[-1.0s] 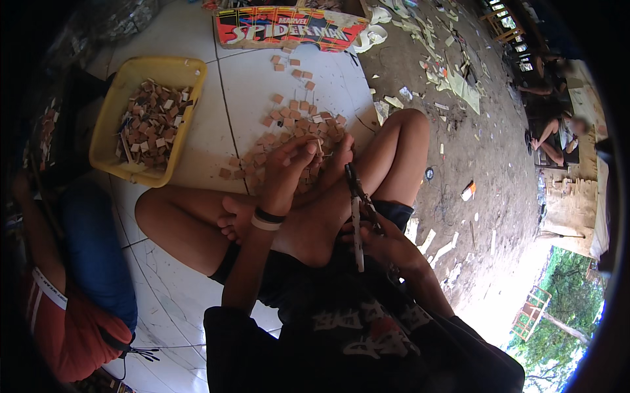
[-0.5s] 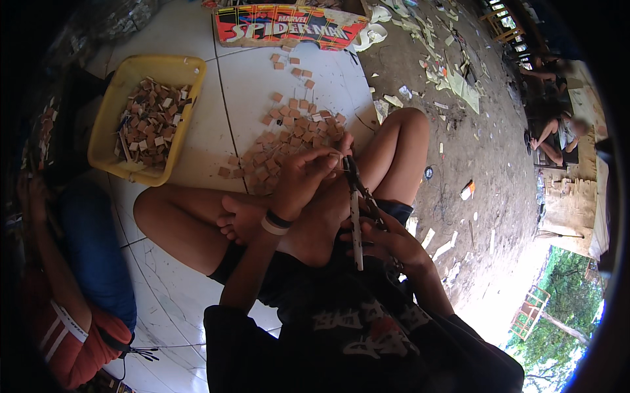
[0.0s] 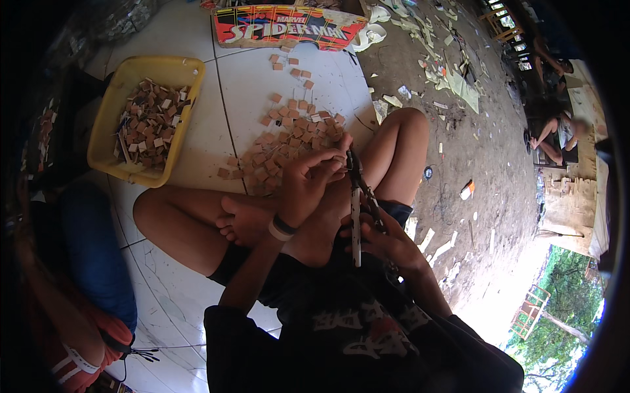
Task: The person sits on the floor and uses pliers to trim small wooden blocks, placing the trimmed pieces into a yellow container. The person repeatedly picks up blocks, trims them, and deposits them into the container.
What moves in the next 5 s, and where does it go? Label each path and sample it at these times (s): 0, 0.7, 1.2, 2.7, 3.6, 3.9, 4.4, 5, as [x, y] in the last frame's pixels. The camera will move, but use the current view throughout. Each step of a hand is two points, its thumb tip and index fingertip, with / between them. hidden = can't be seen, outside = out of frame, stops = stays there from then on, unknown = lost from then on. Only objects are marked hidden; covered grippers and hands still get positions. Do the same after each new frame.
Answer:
small wooden block: [344, 160] [344, 161] [344, 163] [329, 150] [327, 150] [328, 150] [326, 148] [323, 147]
left hand: [338, 163]/[343, 154] [338, 164]/[343, 153] [340, 165]/[345, 155] [324, 153]/[329, 150] [320, 151]/[327, 145] [321, 151]/[329, 147] [319, 149]/[326, 144] [324, 154]/[331, 145]
right hand: [364, 225]/[353, 204] [360, 227]/[352, 210] [352, 228]/[348, 205] [361, 232]/[349, 212] [358, 231]/[349, 224] stops

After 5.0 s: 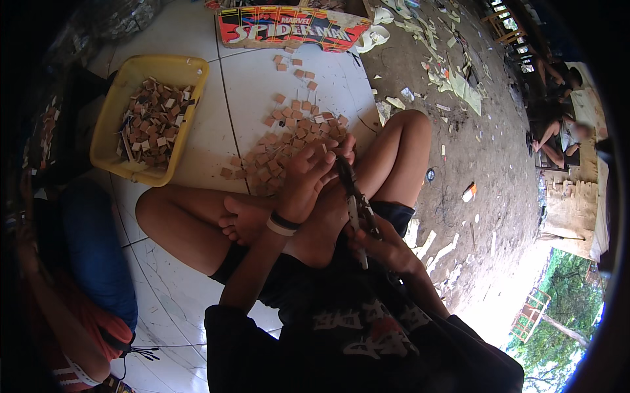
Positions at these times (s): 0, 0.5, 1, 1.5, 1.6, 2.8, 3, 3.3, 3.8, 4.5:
metal pliers: [354, 199] [351, 200] [368, 203] [360, 200] [360, 198] [350, 198] [344, 200] [337, 205] stops
left hand: [327, 155]/[334, 147] [326, 156]/[332, 154] [316, 160]/[309, 149] [300, 170]/[301, 160] [298, 167]/[299, 157] [297, 171]/[275, 140] [298, 178]/[286, 155] [302, 177]/[288, 157] [308, 179]/[296, 157] [308, 172]/[301, 159]
right hand: [356, 232]/[349, 224] [359, 233]/[343, 223] [370, 229]/[363, 208] [362, 229]/[353, 208] [362, 229]/[353, 207] [351, 228]/[350, 192] [351, 233]/[347, 195] [347, 240]/[342, 202] [347, 240]/[342, 200] [341, 246]/[332, 203]

